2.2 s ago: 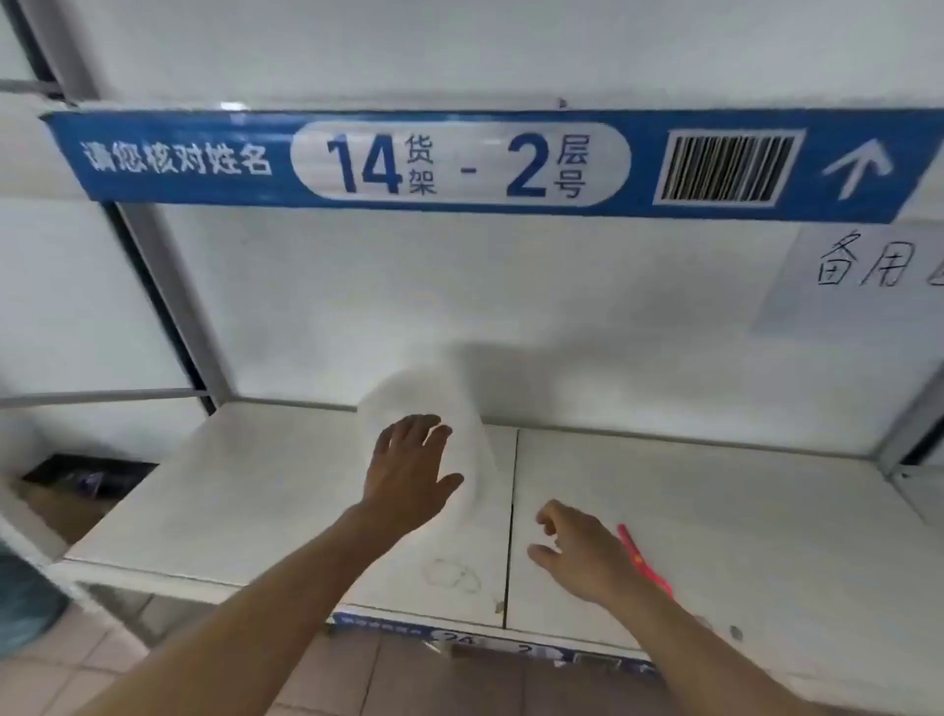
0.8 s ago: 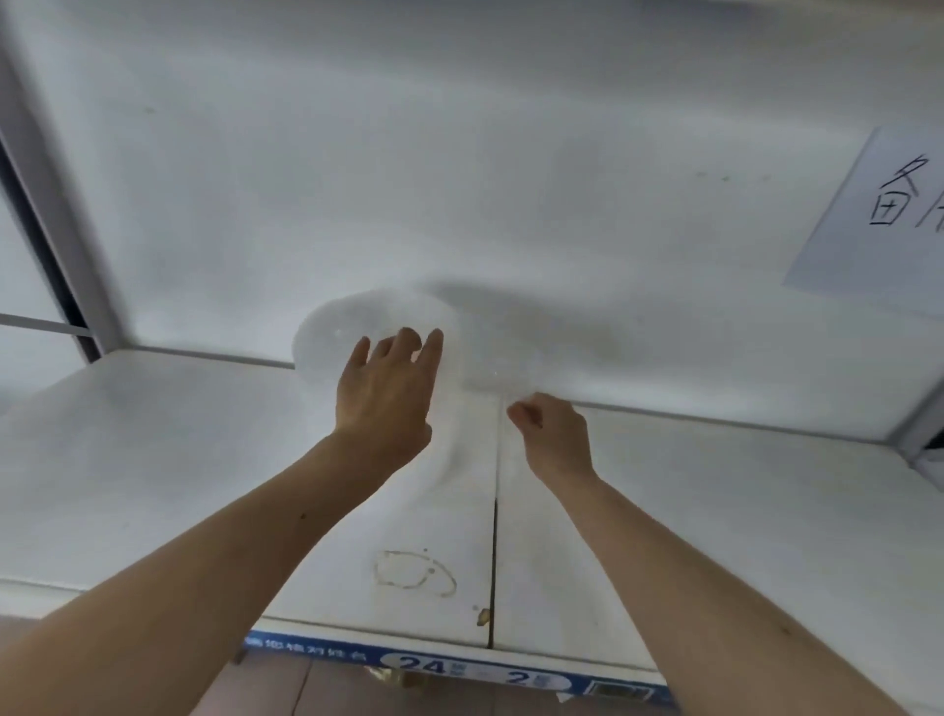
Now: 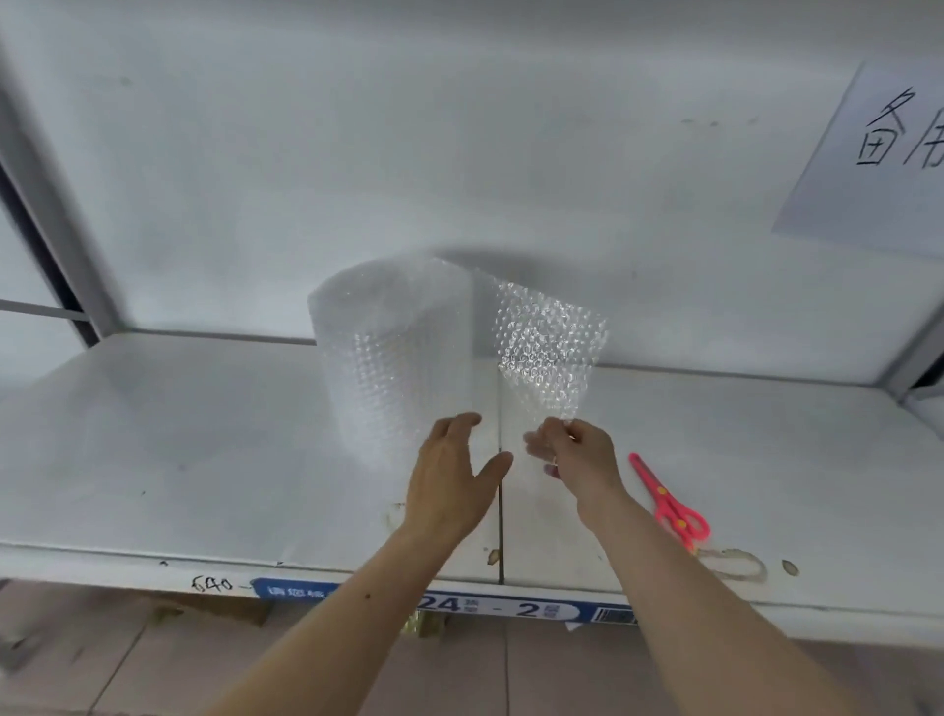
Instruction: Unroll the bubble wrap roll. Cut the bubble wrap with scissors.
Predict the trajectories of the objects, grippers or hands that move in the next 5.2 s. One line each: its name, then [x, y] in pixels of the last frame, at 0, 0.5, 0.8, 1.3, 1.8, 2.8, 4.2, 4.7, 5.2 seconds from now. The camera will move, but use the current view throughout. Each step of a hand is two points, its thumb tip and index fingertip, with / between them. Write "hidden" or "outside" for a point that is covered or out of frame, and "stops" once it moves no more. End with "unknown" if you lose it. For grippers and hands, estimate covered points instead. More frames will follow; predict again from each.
clear bubble wrap roll: [397, 359] [397, 370] [390, 375] [382, 372] [384, 375] [386, 373] [380, 369] stops
pink scissors: [671, 505] [671, 505] [671, 505] [671, 505] [659, 502] [592, 498] [577, 472] stops
left hand: [508, 451]/[480, 409] [527, 445]/[529, 452] [543, 456]/[541, 451] [561, 439]/[550, 441] [566, 447]/[561, 445] [558, 426]/[541, 415] [572, 427]/[551, 428] stops
right hand: [547, 427]/[535, 437] [577, 415]/[565, 429] [601, 421]/[587, 434] [647, 458]/[660, 493] [642, 518]/[677, 540] [565, 490]/[550, 529] [559, 469]/[537, 506] [557, 476]/[527, 500] [558, 476]/[528, 501]

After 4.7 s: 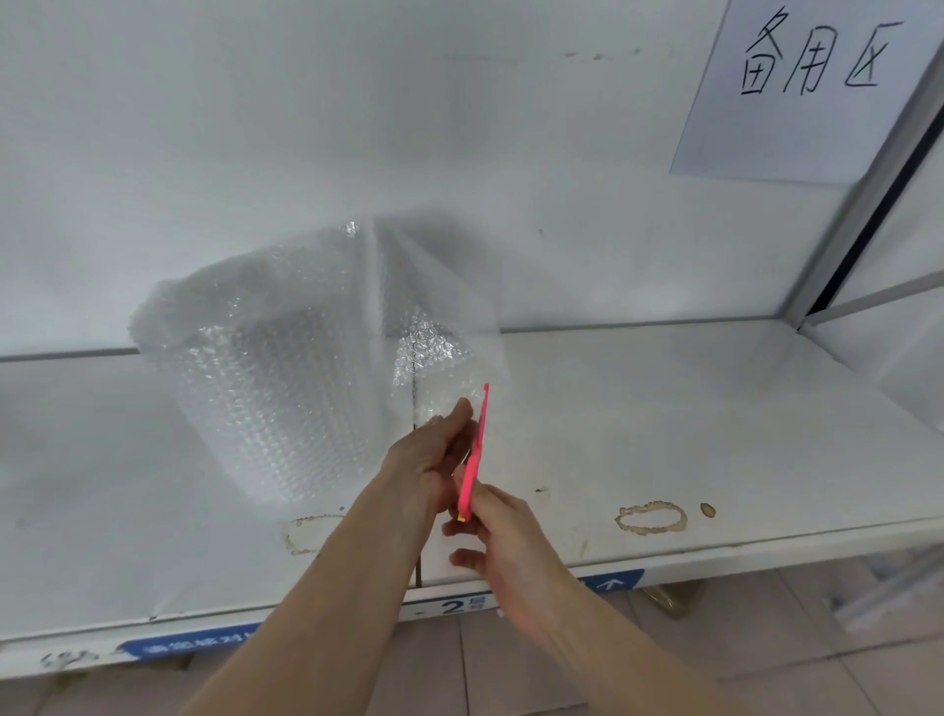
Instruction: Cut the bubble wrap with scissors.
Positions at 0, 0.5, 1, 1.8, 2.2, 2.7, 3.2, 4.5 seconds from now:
pink scissors: [472, 459] [479, 463] [479, 465] [473, 459] [471, 458] [466, 463] [464, 458] [453, 429]
left hand: [478, 402]/[463, 412] [476, 401]/[466, 407] [482, 403]/[468, 411] [478, 404]/[466, 411] [478, 404]/[467, 416] [475, 401]/[464, 414] [468, 397]/[459, 407] [460, 382]/[455, 410]
right hand: [456, 465]/[434, 493] [455, 466]/[435, 494] [450, 470]/[441, 505] [448, 471]/[441, 506] [451, 466]/[434, 499] [444, 472]/[435, 509] [441, 469]/[430, 503] [433, 443]/[423, 480]

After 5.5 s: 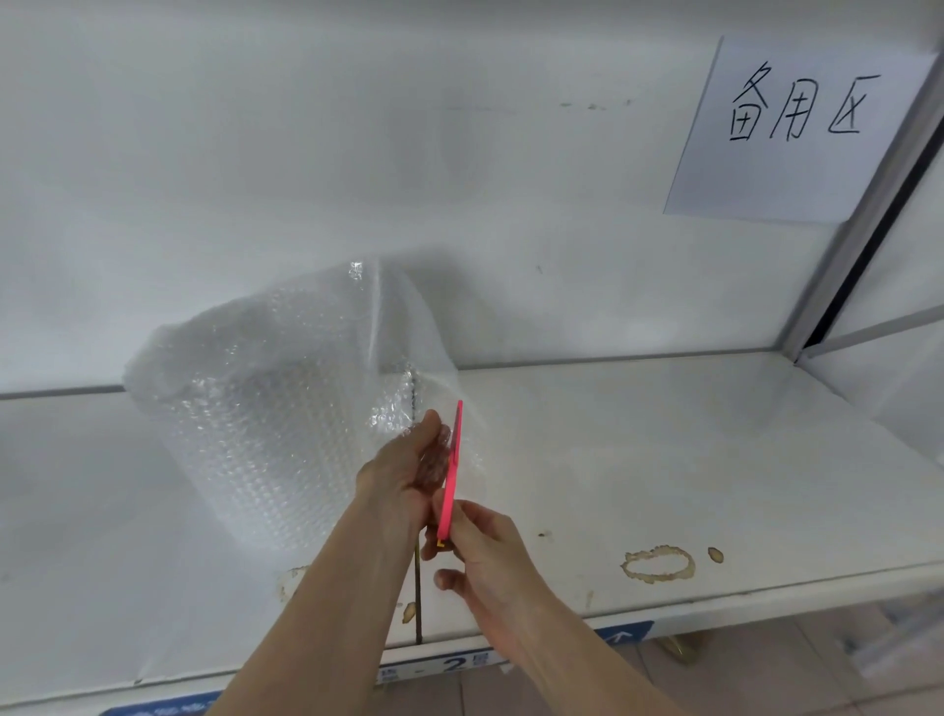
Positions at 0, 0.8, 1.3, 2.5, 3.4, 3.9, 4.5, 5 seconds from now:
pink scissors: [450, 477] [460, 469] [462, 463] [473, 442] [474, 437] [480, 427] [490, 422] [495, 417]
left hand: [444, 414]/[441, 428] [452, 414]/[452, 414] [455, 409]/[453, 416] [460, 421]/[464, 433] [467, 401]/[472, 416] [473, 407]/[471, 423] stops
right hand: [427, 488]/[413, 526] [435, 480]/[424, 515] [437, 474]/[426, 509] [451, 442]/[446, 486] [450, 443]/[439, 476] [459, 423]/[445, 460] [469, 424]/[463, 460] [473, 420]/[465, 456]

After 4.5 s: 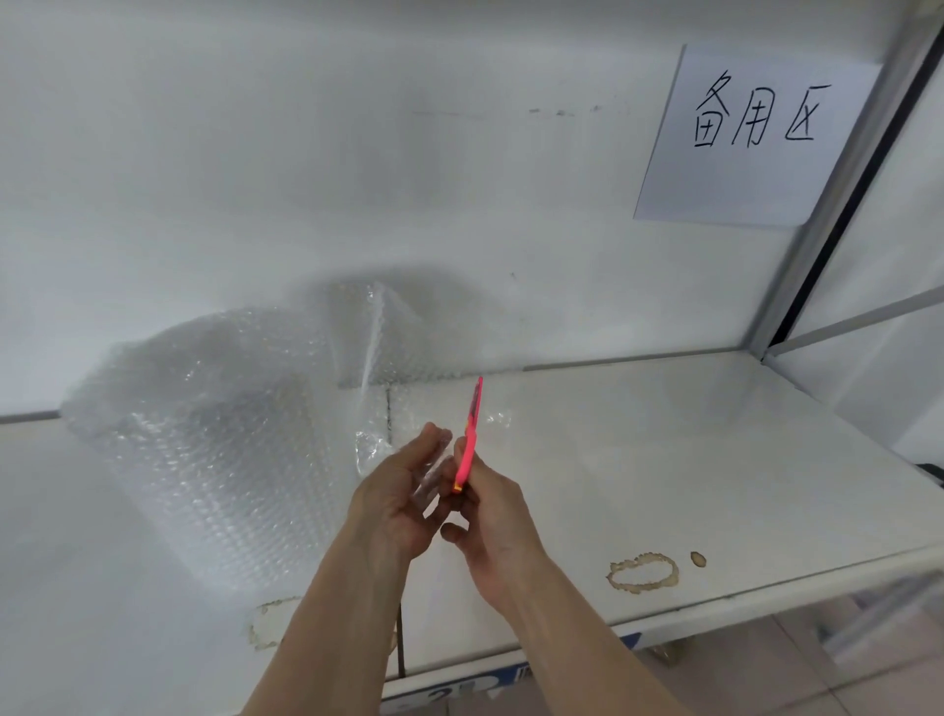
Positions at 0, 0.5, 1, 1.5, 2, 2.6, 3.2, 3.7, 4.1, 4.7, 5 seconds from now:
pink scissors: [469, 438] [473, 432] [477, 428] [486, 421] [494, 413] [499, 410] [514, 416] [548, 494] [553, 532] [552, 549] [552, 549]
small piece of bubble wrap: hidden hidden hidden hidden hidden hidden [436, 476] [430, 463] [449, 486] [482, 524] [523, 522]
left hand: [450, 428]/[451, 438] [451, 429]/[455, 443] [454, 431]/[452, 446] [454, 438]/[455, 450] [456, 440]/[456, 448] [456, 443]/[457, 449] [450, 431]/[453, 447] [482, 514]/[447, 461] [447, 518]/[444, 494] [461, 559]/[478, 515] [497, 574]/[518, 507]
right hand: [447, 441]/[442, 480] [451, 437]/[444, 475] [456, 433]/[441, 466] [466, 421]/[459, 463] [473, 415]/[470, 454] [479, 411]/[469, 446] [497, 413]/[484, 444] [539, 513]/[569, 549] [555, 556]/[581, 558] [556, 561]/[544, 561] [529, 474]/[517, 511]

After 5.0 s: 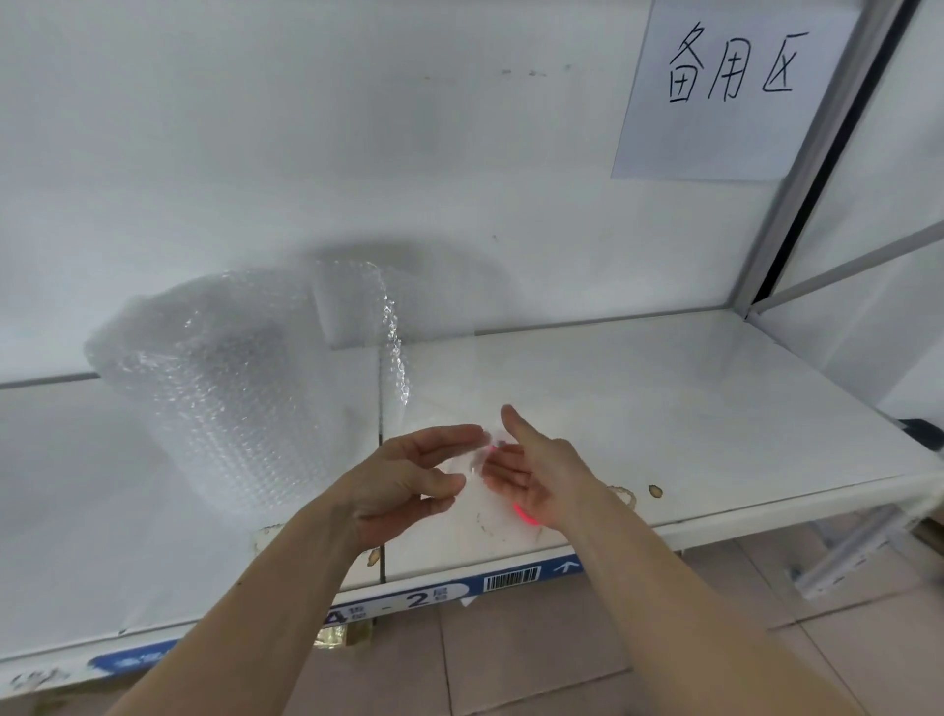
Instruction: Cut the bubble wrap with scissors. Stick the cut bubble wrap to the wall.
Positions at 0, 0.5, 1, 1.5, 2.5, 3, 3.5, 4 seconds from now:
small piece of bubble wrap: [487, 452] [490, 431] [491, 438] [493, 445] [492, 429] [569, 402] [664, 350] [684, 319]
left hand: [462, 495]/[483, 440] [463, 462]/[476, 445] [471, 432]/[479, 439] [472, 452]/[477, 445] [462, 433]/[455, 424] [539, 401]/[525, 394] [638, 357]/[618, 342] [660, 327]/[654, 310]
right hand: [496, 413]/[487, 447] [518, 408]/[507, 391] [517, 416]/[505, 404] [498, 400]/[499, 423] [519, 421]/[529, 412] [596, 387]/[600, 386] [689, 350]/[698, 343] [710, 319]/[710, 309]

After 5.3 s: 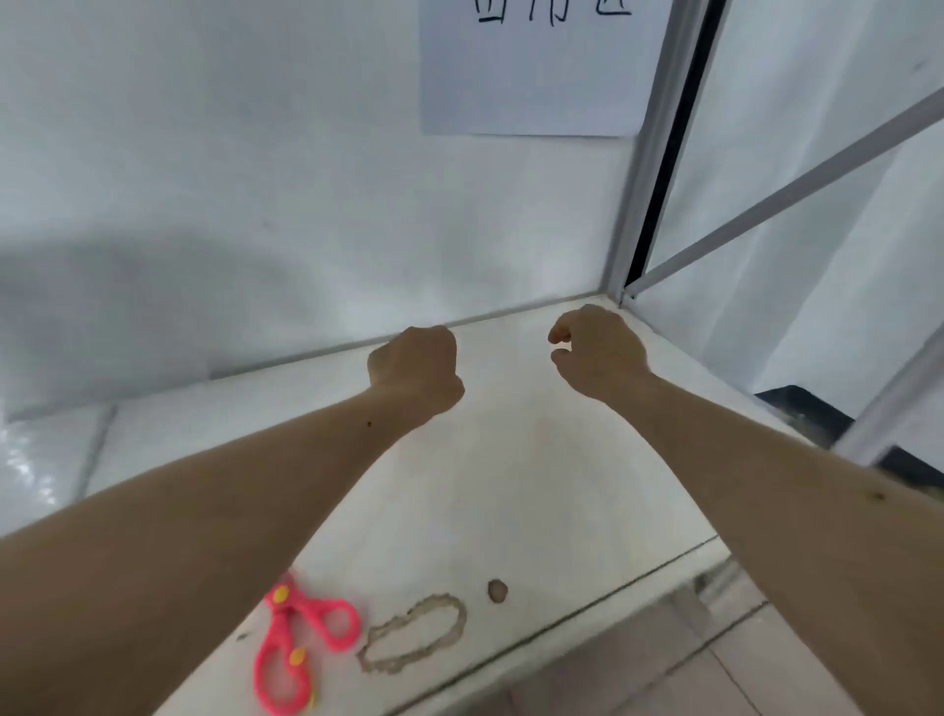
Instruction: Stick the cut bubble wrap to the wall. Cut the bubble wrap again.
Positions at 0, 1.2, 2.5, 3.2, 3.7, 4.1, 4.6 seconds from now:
pink scissors: [295, 627] [295, 627] [305, 602] [321, 601] [257, 569] [108, 710] [124, 641]
left hand: [437, 372]/[444, 368] [95, 594]/[81, 573] [98, 568]/[96, 571] [71, 547]/[84, 545] [50, 545]/[58, 535] [70, 540]/[57, 546] [85, 538]/[105, 525]
right hand: [564, 345]/[552, 330] [128, 548]/[239, 463] [246, 667]/[313, 650] [297, 645]/[328, 665] [82, 694]/[143, 678] outside outside

